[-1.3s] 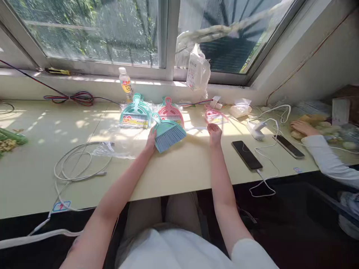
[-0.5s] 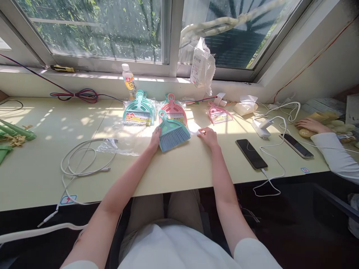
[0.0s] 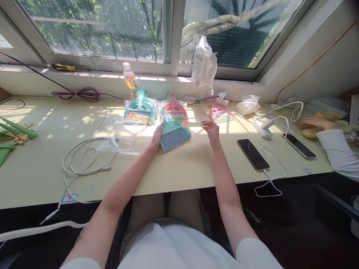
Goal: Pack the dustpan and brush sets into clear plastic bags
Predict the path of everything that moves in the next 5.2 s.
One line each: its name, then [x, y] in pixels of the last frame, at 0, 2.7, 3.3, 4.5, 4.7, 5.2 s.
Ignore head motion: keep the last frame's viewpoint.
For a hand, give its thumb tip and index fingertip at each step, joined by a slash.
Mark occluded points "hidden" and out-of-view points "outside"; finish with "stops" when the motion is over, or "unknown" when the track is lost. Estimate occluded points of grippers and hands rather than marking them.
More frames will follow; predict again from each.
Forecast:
teal dustpan and brush set: [174, 133] [176, 130] [180, 131] [171, 127] [175, 125] [178, 124]
yellow printed label card: [190, 124] [179, 136] [182, 139] [176, 135] [180, 132] [183, 130]
left hand: [163, 125]/[165, 124] [174, 135]/[168, 122] [177, 138]/[172, 123] [170, 132]/[163, 120] [159, 123]/[156, 116] [137, 133]/[130, 137]
right hand: [200, 126]/[202, 126] [206, 201]/[200, 199] [200, 215]/[193, 225] [177, 134]/[178, 131] [181, 133]/[183, 130] [183, 130]/[185, 128]

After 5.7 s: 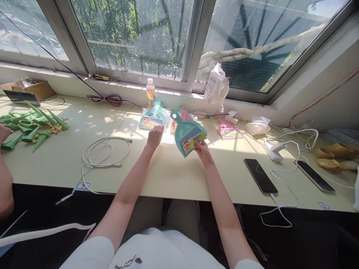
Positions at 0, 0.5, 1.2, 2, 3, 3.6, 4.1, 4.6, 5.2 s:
teal dustpan and brush set: [188, 134] [184, 141] [183, 137] [191, 133] [193, 132] [193, 134] [191, 133] [184, 130] [188, 136]
yellow printed label card: [194, 142] [187, 146] [187, 143] [192, 141] [193, 141] [195, 142] [193, 140] [186, 136] [189, 142]
clear plastic bag: [156, 120] [161, 122] [176, 118] [185, 123] [193, 132] [193, 134] [191, 134] [184, 133] [188, 136]
left hand: [162, 130]/[165, 132] [162, 131]/[165, 132] [168, 128]/[170, 126] [183, 137]/[183, 134] [188, 142]/[184, 136] [189, 145]/[184, 139] [188, 144]/[183, 137] [178, 139]/[178, 134] [180, 144]/[181, 142]
right hand: [195, 141]/[194, 137] [188, 145]/[190, 142] [188, 142]/[190, 140] [194, 140]/[197, 139] [200, 138]/[198, 139] [198, 139]/[198, 142] [194, 140]/[196, 140] [198, 139]/[198, 139] [198, 140]/[198, 140]

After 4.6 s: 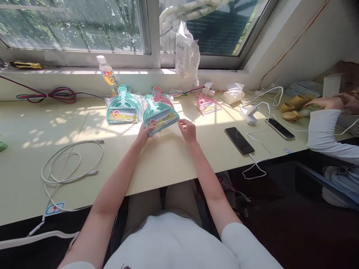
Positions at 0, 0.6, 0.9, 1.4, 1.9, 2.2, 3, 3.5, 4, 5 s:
teal dustpan and brush set: [159, 117] [165, 122] [165, 124] [165, 119] [165, 118] [159, 109] stops
yellow printed label card: [163, 123] [169, 129] [163, 133] [156, 131] [148, 131] [149, 115] [156, 119] stops
clear plastic bag: [160, 119] [165, 122] [165, 124] [165, 120] [165, 118] [159, 109] stops
pink dustpan: [208, 104] [208, 104] [208, 104] [208, 104] [208, 104] [208, 104] [199, 110] [199, 109] [147, 110] [155, 118]
pink hand brush: hidden hidden hidden hidden hidden hidden hidden hidden [149, 110] [157, 117]
yellow printed label card: [209, 108] [209, 108] [209, 108] [209, 108] [209, 108] [209, 108] hidden hidden [155, 114] [164, 126]
clear plastic bag: [208, 105] [208, 105] [208, 105] [208, 105] [208, 105] [208, 105] [200, 111] [200, 109] [149, 110] [156, 119]
left hand: [155, 127]/[153, 122] [158, 133]/[160, 130] [159, 132]/[160, 127] [154, 125]/[150, 117] [151, 126]/[146, 115] [158, 132]/[160, 124] [158, 132]/[160, 127] [159, 130]/[160, 124] [140, 115]/[146, 113] [144, 118]/[152, 114]
right hand: [176, 123]/[176, 123] [177, 123]/[177, 124] [175, 127]/[178, 119] [174, 126]/[177, 122] [175, 123]/[179, 120] [172, 116]/[174, 111] [195, 123]/[193, 122] [219, 103]/[214, 103] [150, 136]/[145, 133] [164, 122]/[168, 117]

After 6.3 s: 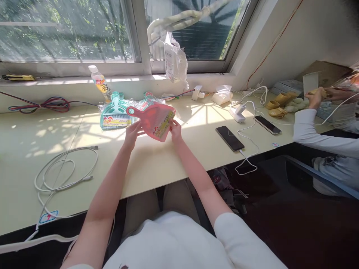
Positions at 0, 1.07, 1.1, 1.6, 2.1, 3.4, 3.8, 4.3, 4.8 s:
pink dustpan: [156, 121] [164, 119] [164, 120] [157, 125] [160, 137] [153, 131] [175, 146] [178, 152] [178, 152]
pink hand brush: [158, 121] [165, 120] [164, 120] [159, 126] [161, 138] [193, 128] [198, 137] [204, 141] [179, 152]
yellow printed label card: [164, 125] [170, 125] [170, 125] [178, 119] [188, 112] hidden [196, 126] stops
clear plastic bag: [153, 120] [95, 154] [84, 158] stops
left hand: [141, 123]/[143, 120] [85, 132]/[77, 131] [87, 131]/[79, 129] [149, 128]/[151, 128] [148, 130]/[153, 136] [138, 127]/[142, 135] [162, 141]/[163, 140] [160, 145]/[168, 141] [159, 145]/[164, 139]

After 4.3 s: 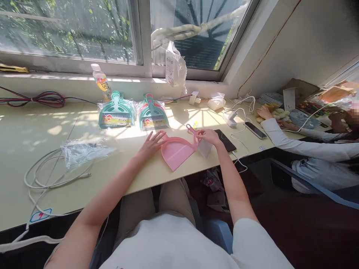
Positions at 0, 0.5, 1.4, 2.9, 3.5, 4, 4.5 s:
pink dustpan: [177, 151] [177, 151] [170, 145] [132, 120] [135, 121] [145, 121] [142, 124]
pink hand brush: [201, 142] [178, 151] [169, 146] [132, 119] [136, 120] [145, 121] [144, 123]
yellow printed label card: [195, 126] [195, 126] [195, 126] [137, 119] [141, 121] [151, 124] [149, 125]
left hand: [160, 145]/[167, 141] [159, 144]/[164, 138] [150, 141]/[157, 138] [129, 123]/[123, 119] [137, 126]/[128, 117] [135, 121]/[127, 116] [117, 147]/[111, 149]
right hand: [197, 136]/[198, 136] [174, 146]/[174, 146] [163, 140]/[165, 142] [129, 122]/[132, 114] [147, 121]/[156, 113] [150, 125]/[152, 122] [148, 127]/[150, 124]

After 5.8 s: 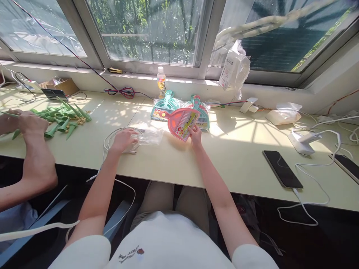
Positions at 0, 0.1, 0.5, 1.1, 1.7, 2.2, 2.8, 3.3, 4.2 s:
pink dustpan: [182, 123] [183, 122] [194, 118] [182, 123] [179, 126] [184, 122] [183, 119] [191, 116] [190, 118]
pink hand brush: [183, 123] [183, 122] [194, 118] [182, 123] [180, 126] [184, 121] [184, 119] [191, 116] [190, 118]
yellow printed label card: [188, 125] [188, 124] [198, 122] [188, 126] [185, 128] [188, 126] [188, 124] [194, 122] [192, 125]
clear plastic bag: [145, 134] [146, 134] [152, 104] [161, 111] [159, 112] [168, 104] [177, 109] [190, 112] [190, 115]
right hand: [187, 127]/[189, 124] [188, 126]/[190, 124] [198, 123]/[200, 120] [188, 126]/[190, 123] [186, 129]/[187, 125] [186, 127]/[190, 125] [188, 125]/[190, 124] [194, 123]/[197, 122] [199, 121]/[202, 118]

